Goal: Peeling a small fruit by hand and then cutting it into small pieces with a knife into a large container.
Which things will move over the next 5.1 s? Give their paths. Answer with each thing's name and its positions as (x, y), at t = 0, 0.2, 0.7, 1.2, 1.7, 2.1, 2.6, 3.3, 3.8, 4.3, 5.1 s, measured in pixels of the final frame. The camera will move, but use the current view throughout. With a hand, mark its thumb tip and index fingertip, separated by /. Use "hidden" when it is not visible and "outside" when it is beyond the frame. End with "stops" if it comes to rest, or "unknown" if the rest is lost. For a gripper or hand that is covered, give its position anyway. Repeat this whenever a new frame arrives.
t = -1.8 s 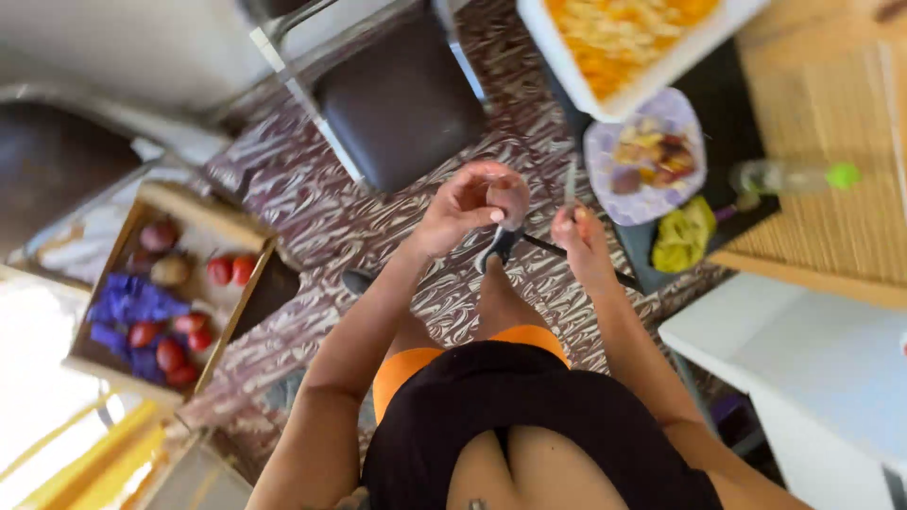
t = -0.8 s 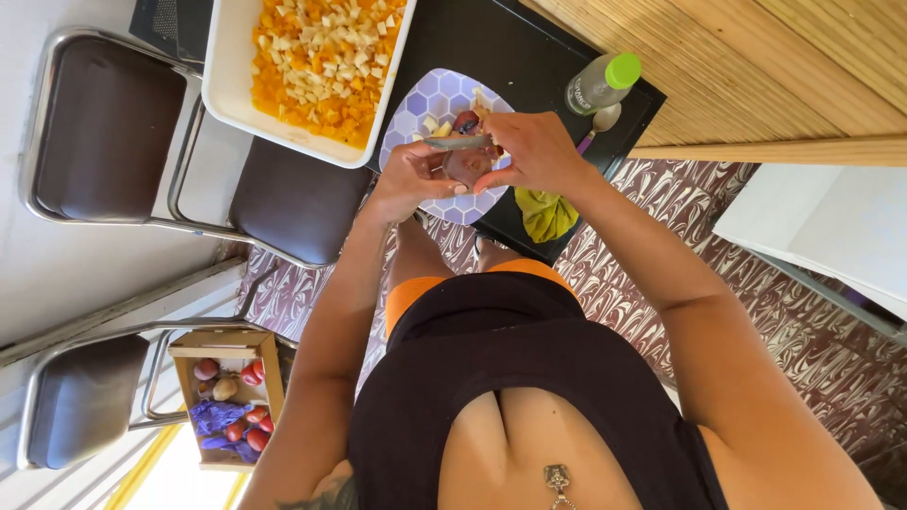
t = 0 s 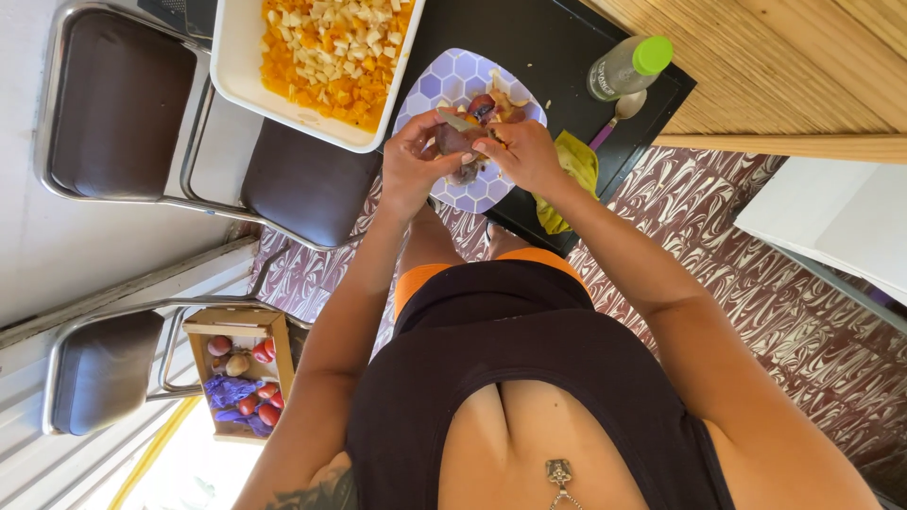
small purple-skinned fruit with orange flesh: (453, 139) (453, 141) (451, 140) (455, 139) (449, 128) (449, 126) (429, 115) (449, 153) (446, 148) (445, 132) (450, 134)
small paring knife: (468, 127) (468, 130) (473, 143) (500, 116) (487, 137) (479, 160) (503, 137) (465, 127) (461, 131) (484, 110) (463, 108)
left hand: (477, 161)/(455, 117) (476, 156)/(446, 119) (473, 148)/(441, 116) (475, 162)/(436, 113) (472, 149)/(440, 114) (461, 132)/(436, 110) (415, 111)/(419, 98) (415, 115)/(466, 133) (410, 121)/(460, 130) (414, 110)/(456, 121) (439, 121)/(455, 126)
right hand: (474, 145)/(508, 155) (477, 141)/(510, 162) (478, 152)/(511, 165) (473, 155)/(494, 120) (473, 140)/(476, 128) (478, 154)/(475, 149) (501, 153)/(510, 148) (463, 164)/(476, 137) (464, 144)/(491, 160) (514, 115)/(515, 151) (460, 135)/(488, 147)

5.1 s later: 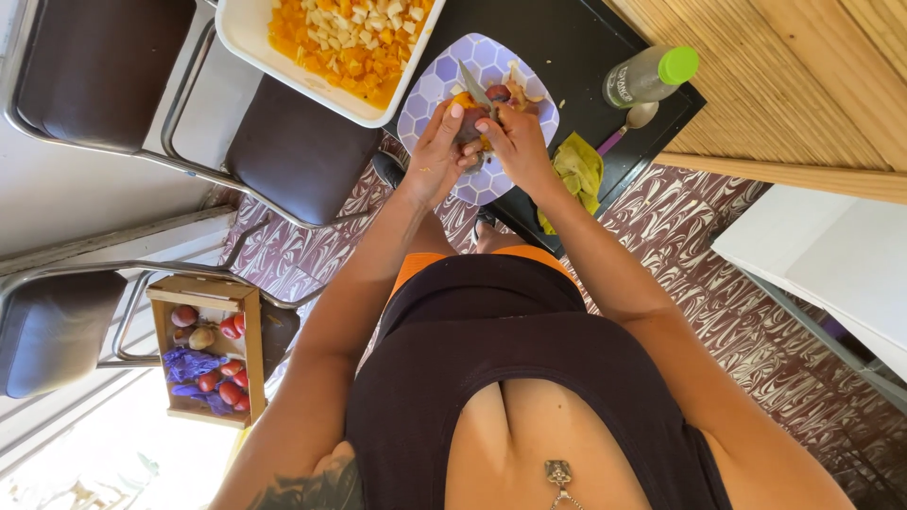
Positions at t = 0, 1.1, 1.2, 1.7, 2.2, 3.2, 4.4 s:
small purple-skinned fruit with orange flesh: (466, 120) (459, 110) (461, 110) (469, 110) (465, 114) (454, 134) (465, 121)
small paring knife: (480, 96) (480, 112) (479, 110) (477, 98) (482, 100) (446, 159) (483, 103)
left hand: (458, 105)/(472, 113) (493, 112)/(449, 90) (500, 110)/(457, 91) (483, 110)/(475, 73) (466, 97)/(452, 101) (444, 86)/(440, 103) (484, 142)/(463, 104)
right hand: (475, 123)/(499, 140) (472, 130)/(494, 138) (467, 136)/(503, 143) (494, 108)/(517, 143) (483, 110)/(511, 143) (454, 160)/(490, 169) (483, 122)/(501, 125)

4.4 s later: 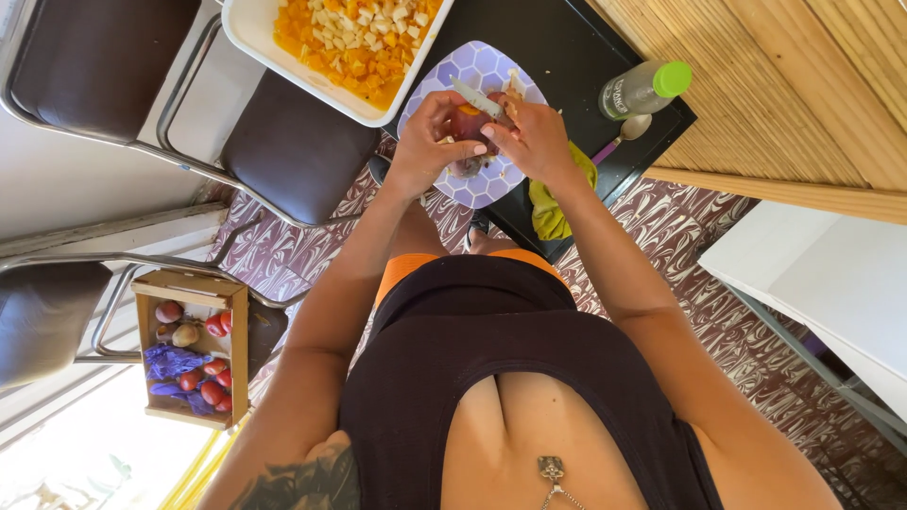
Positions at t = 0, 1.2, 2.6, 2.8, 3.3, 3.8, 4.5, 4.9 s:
small purple-skinned fruit with orange flesh: (469, 122) (467, 103) (483, 105) (477, 101) (481, 108) stops
small paring knife: (486, 106) (493, 116) (495, 98) (497, 131) (483, 110) (497, 112) (464, 101) (485, 100)
left hand: (487, 143)/(467, 105) (483, 111)/(459, 86) (506, 109)/(488, 81) (500, 99)/(478, 75) (499, 100)/(464, 78) (511, 112)/(484, 84) (513, 109)/(481, 102) (500, 101)/(485, 88)
right hand: (486, 124)/(502, 129) (499, 127)/(501, 158) (502, 134)/(500, 165) (499, 139)/(505, 172) (500, 131)/(493, 153) (507, 137)/(506, 171) (491, 142)/(498, 167) (498, 128)/(506, 162)

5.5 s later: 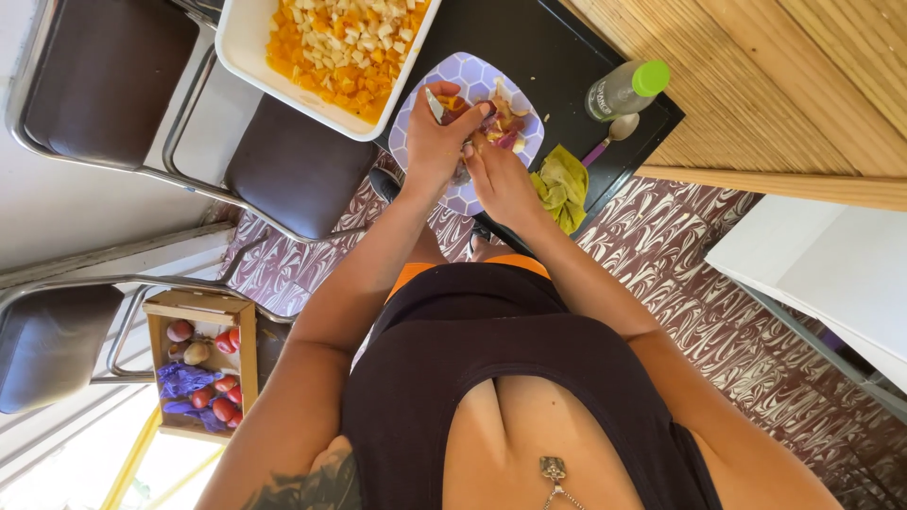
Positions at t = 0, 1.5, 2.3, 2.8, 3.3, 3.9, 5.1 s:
small purple-skinned fruit with orange flesh: (459, 113) (433, 116) (449, 122) (444, 114) (442, 114) (455, 130) (462, 134)
small paring knife: (446, 119) (465, 120) (468, 104) (473, 102) (489, 116) (478, 100) (478, 119)
left hand: (485, 104)/(460, 95) (426, 93)/(427, 97) (439, 96)/(455, 126) (458, 101)/(449, 102) (419, 91)/(429, 102) (428, 109)/(441, 117) (474, 108)/(472, 155)
right hand: (467, 145)/(469, 161) (475, 120)/(480, 167) (456, 135)/(467, 144) (477, 128)/(476, 160) (490, 136)/(496, 174) (484, 119)/(478, 95) (476, 145)/(515, 137)

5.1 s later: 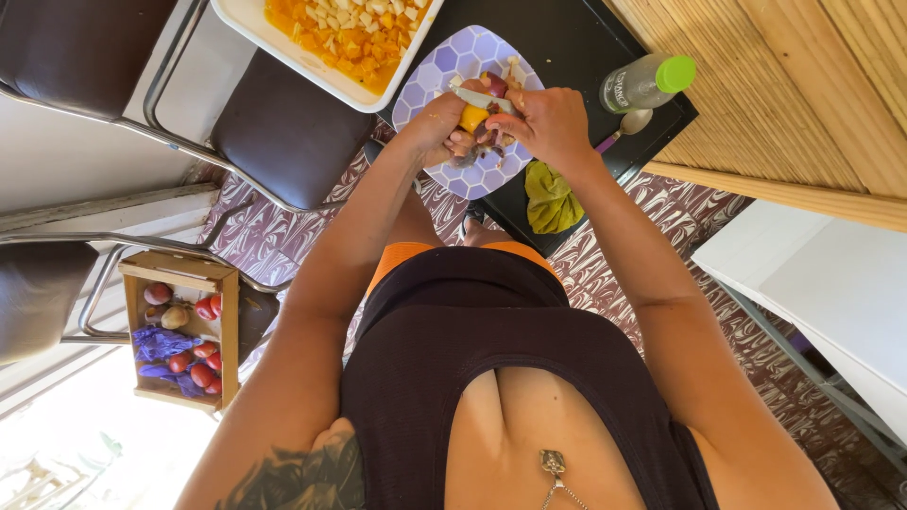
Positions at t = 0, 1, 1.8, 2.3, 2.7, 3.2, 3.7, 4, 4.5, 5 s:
small purple-skinned fruit with orange flesh: (473, 118) (469, 122) (444, 98) (446, 113) (462, 119) (478, 123) (453, 107) (468, 132) (463, 135) (462, 119)
small paring knife: (490, 102) (485, 113) (496, 106) (483, 109) (490, 97) (503, 94) (514, 101) (487, 102) (477, 106) (466, 116)
left hand: (488, 90)/(482, 140) (456, 97)/(480, 115) (427, 66)/(455, 87) (439, 97)/(447, 94) (473, 136)/(467, 92) (500, 144)/(489, 102) (452, 117)/(465, 101) (461, 97)/(482, 129) (467, 119)/(478, 127) (461, 101)/(479, 105)
right hand: (486, 129)/(526, 125) (487, 122)/(518, 135) (504, 107)/(514, 155) (489, 118)/(498, 139) (491, 108)/(489, 137) (500, 125)/(488, 131) (509, 126)/(517, 154) (464, 147)/(496, 129) (463, 152)/(483, 122) (471, 136)/(494, 155)

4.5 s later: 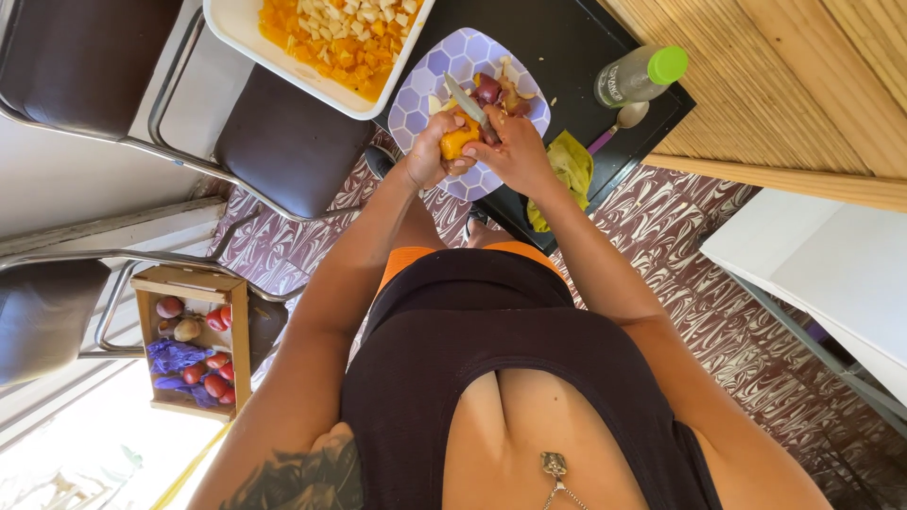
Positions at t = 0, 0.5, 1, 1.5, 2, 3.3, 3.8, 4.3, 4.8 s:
small purple-skinned fruit with orange flesh: (459, 137) (458, 121) (460, 129) (438, 117) (455, 145) (431, 108) (415, 93) (391, 35) outside
small paring knife: (472, 108) (461, 118) (467, 109) (489, 107) (465, 112) (502, 103) (498, 99) (509, 102) outside
left hand: (462, 120)/(474, 128) (456, 103)/(474, 106) (440, 102)/(454, 117) (430, 101)/(442, 99) (454, 130)/(471, 89) (432, 99)/(416, 95) (413, 83)/(400, 81) (385, 30)/(389, 17) outside
right hand: (459, 154)/(479, 123) (466, 138)/(491, 155) (465, 130)/(496, 143) (495, 101)/(505, 146) (450, 159)/(491, 142) (502, 123)/(518, 121) (490, 122)/(523, 141) (491, 114)/(512, 135) (329, 39)/(365, 36)

